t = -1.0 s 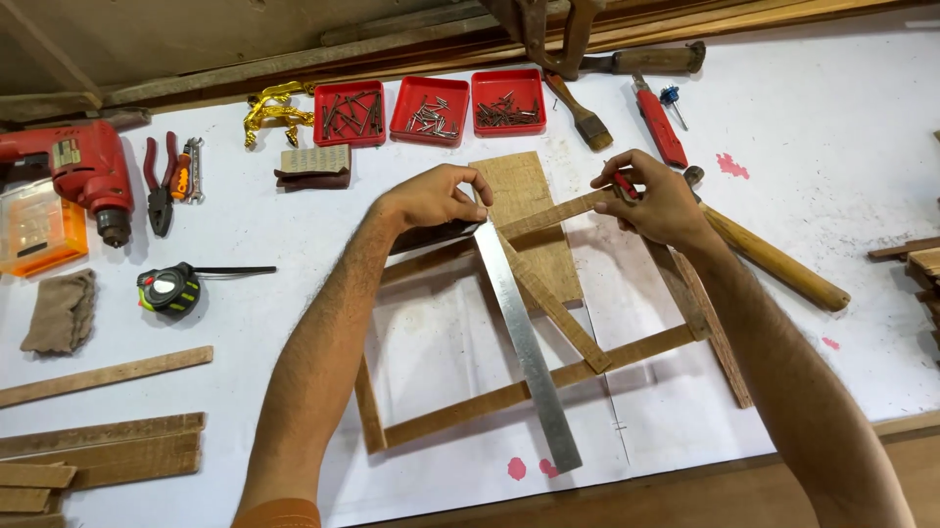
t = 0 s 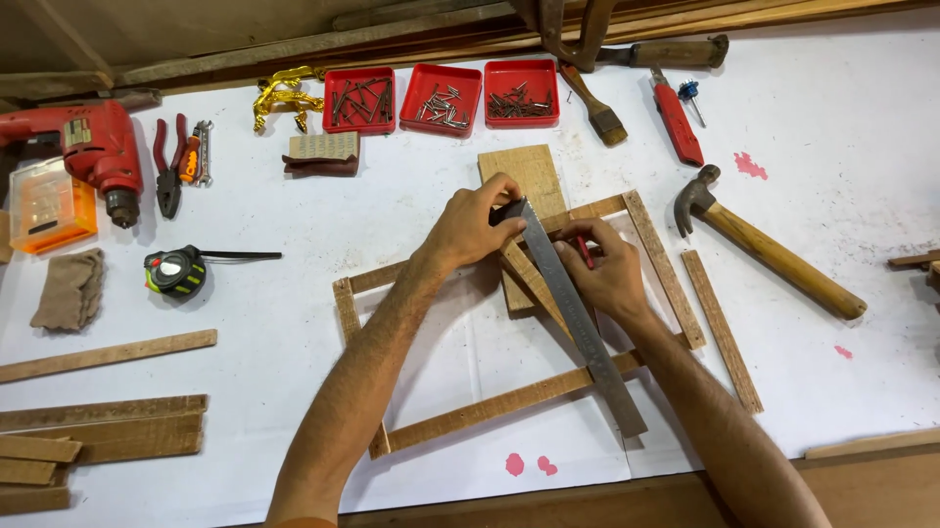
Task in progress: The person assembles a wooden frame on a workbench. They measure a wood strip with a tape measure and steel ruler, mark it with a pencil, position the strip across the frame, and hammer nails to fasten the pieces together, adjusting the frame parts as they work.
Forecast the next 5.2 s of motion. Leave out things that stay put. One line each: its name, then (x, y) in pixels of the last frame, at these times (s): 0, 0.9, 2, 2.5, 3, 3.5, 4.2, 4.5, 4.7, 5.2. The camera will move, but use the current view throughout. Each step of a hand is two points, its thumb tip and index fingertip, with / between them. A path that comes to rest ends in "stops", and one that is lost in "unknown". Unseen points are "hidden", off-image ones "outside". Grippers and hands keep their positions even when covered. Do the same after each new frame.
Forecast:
steel try square with black handle: (561, 286) (557, 291) (558, 293) (557, 291) (556, 286) (547, 267) (483, 240) (471, 194) (538, 152) (842, 203)
red pencil: (585, 251) (581, 259) (579, 227) (572, 229) (588, 225) (661, 219) (653, 177) (649, 157) (633, 199) (750, 285)
wooden frame with diagonal brace: (514, 320) (512, 316) (510, 316) (509, 314) (508, 311) (506, 292) (475, 239) (475, 247) stops
left hand: (526, 221)/(523, 193) (492, 255)/(518, 204) (502, 244)/(529, 226) (497, 250)/(530, 224) (503, 243)/(526, 224) (495, 227)/(527, 201) (407, 228)/(420, 187) (389, 232)/(382, 191) (455, 223)/(435, 182) (735, 329)/(716, 258)
right hand: (562, 247)/(565, 235) (552, 255)/(556, 246) (560, 220)/(559, 218) (553, 223)/(557, 226) (567, 226)/(568, 226) (627, 236)/(641, 237) (596, 201)/(603, 211) (598, 202)/(621, 172) (599, 232)/(607, 195) (763, 234)/(744, 252)

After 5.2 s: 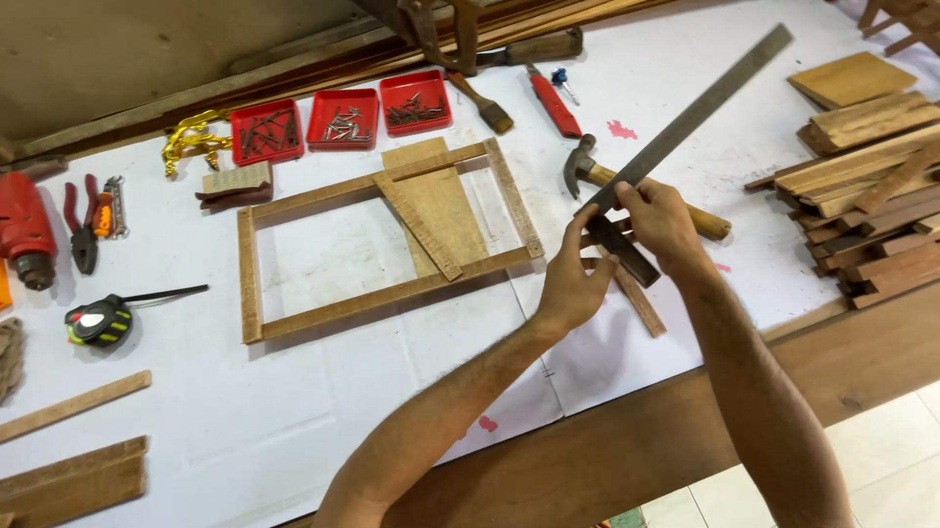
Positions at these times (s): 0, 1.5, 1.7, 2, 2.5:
steel try square with black handle: (664, 144) (655, 108) stops
red pencil: (623, 224) (690, 125) (691, 129) (690, 131) (681, 139)
left hand: (614, 258)/(590, 207) (667, 178)/(668, 141) (667, 183)/(666, 149) (665, 177)/(667, 150) (653, 178)/(661, 147)
right hand: (621, 181)/(613, 200) (691, 145)/(697, 107) (687, 139)/(697, 134) (690, 137)/(693, 134) (681, 145)/(688, 131)

